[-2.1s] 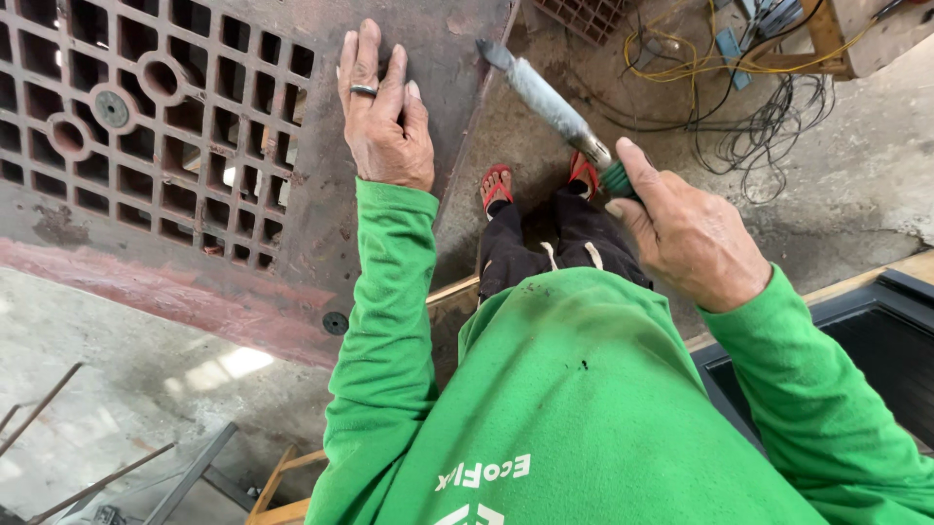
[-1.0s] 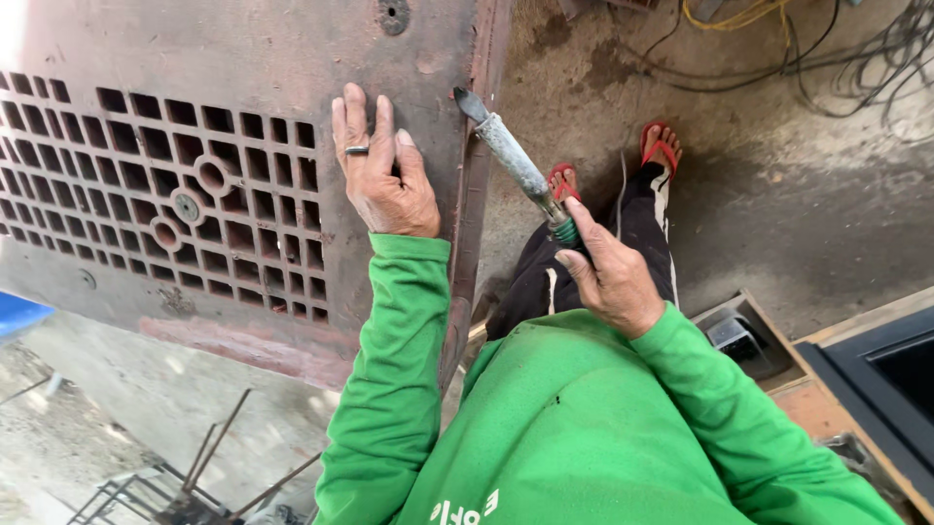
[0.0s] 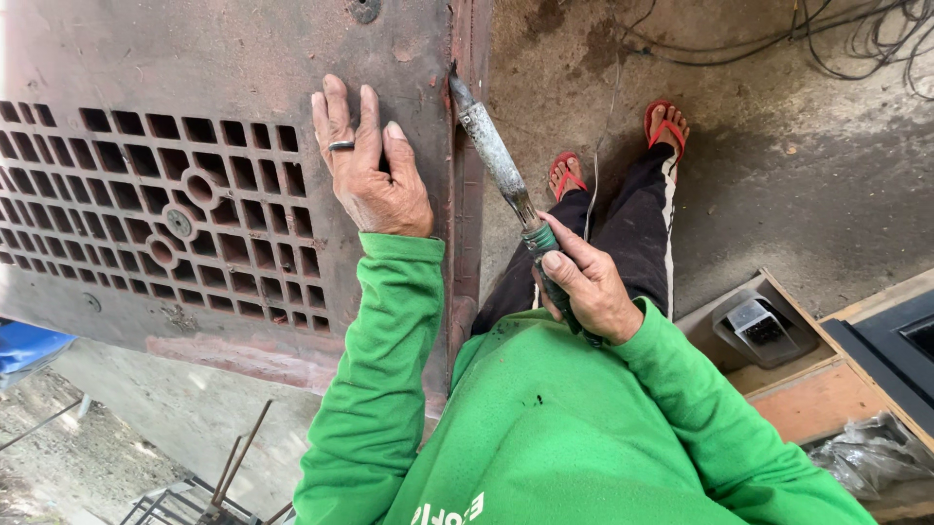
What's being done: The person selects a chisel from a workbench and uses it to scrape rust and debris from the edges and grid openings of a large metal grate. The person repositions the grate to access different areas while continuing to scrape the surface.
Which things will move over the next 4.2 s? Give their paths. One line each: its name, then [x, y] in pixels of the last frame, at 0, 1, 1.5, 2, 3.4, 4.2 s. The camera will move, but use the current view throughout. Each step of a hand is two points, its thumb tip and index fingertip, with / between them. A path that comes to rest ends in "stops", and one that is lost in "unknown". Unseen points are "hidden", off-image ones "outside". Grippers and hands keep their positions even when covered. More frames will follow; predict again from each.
green-handled chisel-tipped tool: [522, 207] [529, 217] [522, 212] [538, 182] [526, 153] [533, 162]
right hand: [550, 258]/[535, 213] [560, 268]/[542, 227] [551, 269]/[540, 223] [565, 242]/[570, 180] [574, 206]/[565, 111] [570, 226]/[571, 153]

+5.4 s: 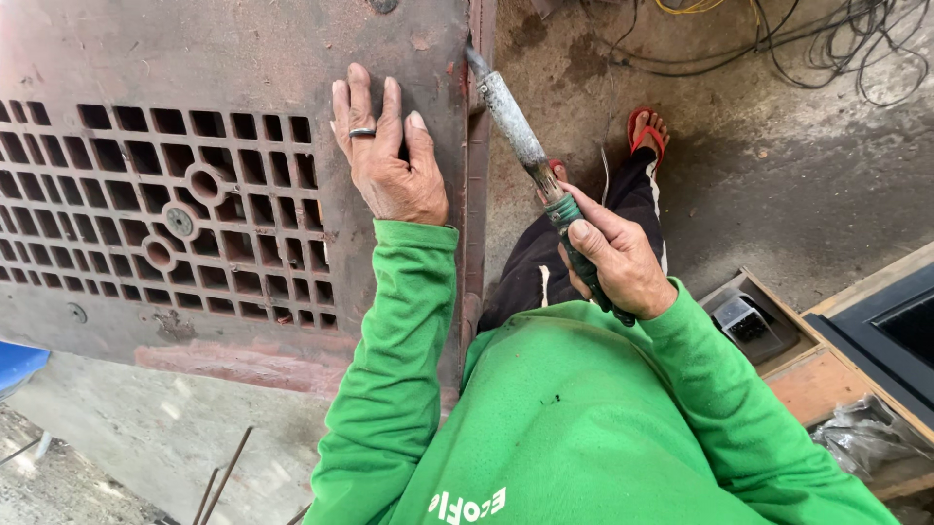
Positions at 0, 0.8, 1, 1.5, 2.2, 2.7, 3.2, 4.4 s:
green-handled chisel-tipped tool: [544, 178] [542, 198] [535, 203] [532, 208] [555, 190] [567, 190] [588, 106] [599, 153]
left hand: [413, 119]/[397, 82] [416, 119]/[400, 82] [416, 119]/[400, 82] [414, 119]/[398, 82] [417, 118]/[401, 81] [411, 119]/[394, 82] [408, 130]/[387, 97] [453, 29]/outside
right hand: [577, 229]/[556, 188] [577, 254]/[557, 215] [568, 252]/[548, 212] [566, 256]/[543, 220] [584, 246]/[569, 203] [607, 243]/[602, 179] [623, 185]/[619, 111] [628, 202]/[621, 156]

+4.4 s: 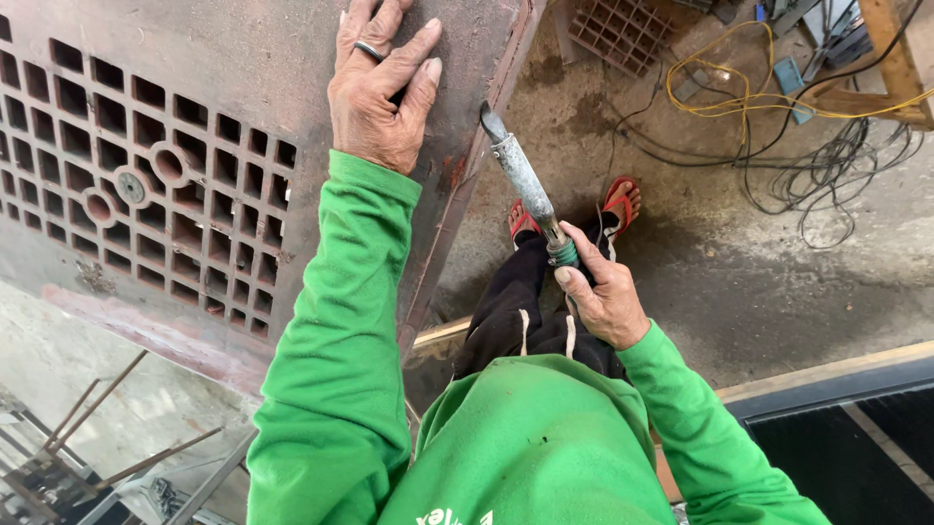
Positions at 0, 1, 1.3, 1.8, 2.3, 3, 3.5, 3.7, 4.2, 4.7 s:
green-handled chisel-tipped tool: [544, 217] [572, 202] [551, 209] [542, 223] [555, 211] [545, 229] [559, 204] [549, 211] [536, 193] [511, 206]
left hand: [432, 63]/[434, 24] [419, 67]/[408, 27] [420, 65]/[408, 23] [422, 67]/[413, 26] [422, 65]/[413, 23] [419, 64]/[410, 24] [408, 54]/[395, 17] [398, 45]/[387, 12] [399, 32]/[393, 9] [390, 30]/outside
right hand: [560, 270]/[563, 225] [595, 258]/[601, 197] [561, 256]/[567, 211] [553, 271]/[554, 230] [564, 258]/[571, 211] [560, 274]/[566, 229] [575, 259]/[586, 201] [580, 266]/[586, 196] [561, 250]/[572, 177] [529, 258]/[541, 200]

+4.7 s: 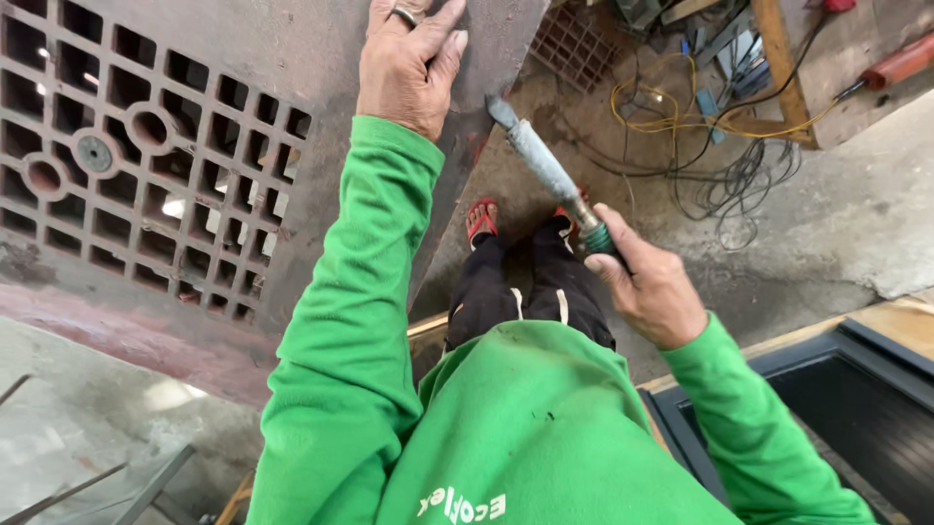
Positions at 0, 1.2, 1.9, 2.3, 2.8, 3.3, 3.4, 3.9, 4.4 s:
green-handled chisel-tipped tool: [572, 200] [524, 205] [538, 214] [545, 190] [518, 217] [527, 199] [542, 195] [594, 149] [599, 136]
left hand: [460, 23]/outside [451, 14]/outside [451, 10]/outside [451, 8]/outside [446, 5]/outside [445, 10]/outside [443, 12]/outside [427, 28]/outside [427, 37]/[420, 2]
right hand: [592, 249]/[605, 192] [547, 256]/[524, 222] [552, 266]/[550, 222] [551, 246]/[561, 200] [547, 265]/[520, 233] [547, 253]/[532, 215] [556, 249]/[557, 204] [613, 213]/[625, 147] [626, 206]/[632, 136]

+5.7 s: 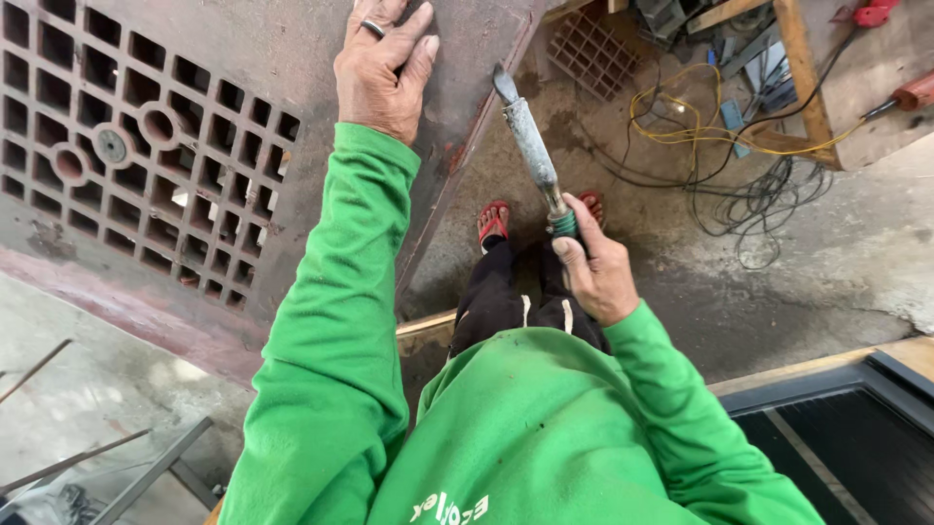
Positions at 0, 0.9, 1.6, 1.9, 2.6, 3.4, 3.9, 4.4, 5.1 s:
green-handled chisel-tipped tool: [549, 187] [503, 245] [613, 147] [709, 122] outside outside outside outside outside
large reddish-grey grate panel: [233, 149] [233, 149] [233, 149] [233, 149] [233, 149] [233, 149] [233, 149] [233, 149] [542, 31]
left hand: [433, 37]/[427, 0] [431, 37]/[427, 6] [419, 47]/[411, 13] [434, 42]/[422, 4] outside outside outside [628, 272]/[619, 269] [521, 92]/[474, 116]
right hand: [560, 239]/[567, 194] [531, 284]/[503, 254] [626, 211]/[640, 154] [710, 184]/[740, 124] [916, 128]/outside outside outside outside outside

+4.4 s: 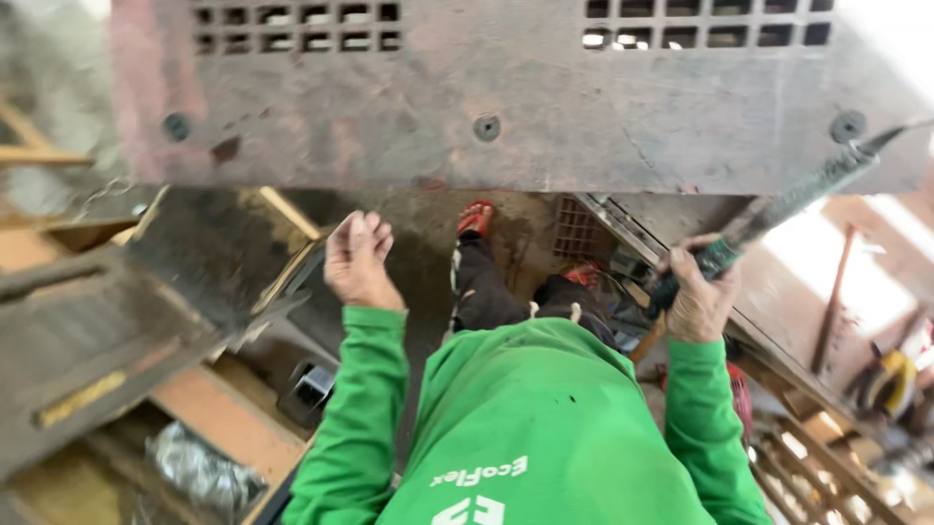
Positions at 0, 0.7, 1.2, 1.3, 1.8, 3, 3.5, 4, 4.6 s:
green-handled chisel-tipped tool: [752, 230] outside [886, 114] [879, 101] [768, 251] [683, 227] [661, 192] [641, 183] [633, 182]
large reddish-grey grate panel: [504, 85] [542, 24] [552, 26] [551, 28] [524, 44] outside outside outside outside
left hand: [366, 232]/[364, 224] [485, 2]/outside outside outside [331, 90]/[269, 66] outside outside outside [446, 114]/[539, 76]
right hand: [681, 253]/[699, 246] [843, 139]/[886, 147] [827, 97]/[874, 89] [825, 98]/[871, 88] [679, 247]/[718, 250] [611, 222]/[642, 231] [596, 185]/[622, 200] [584, 175]/[602, 187] [569, 164]/[594, 178]

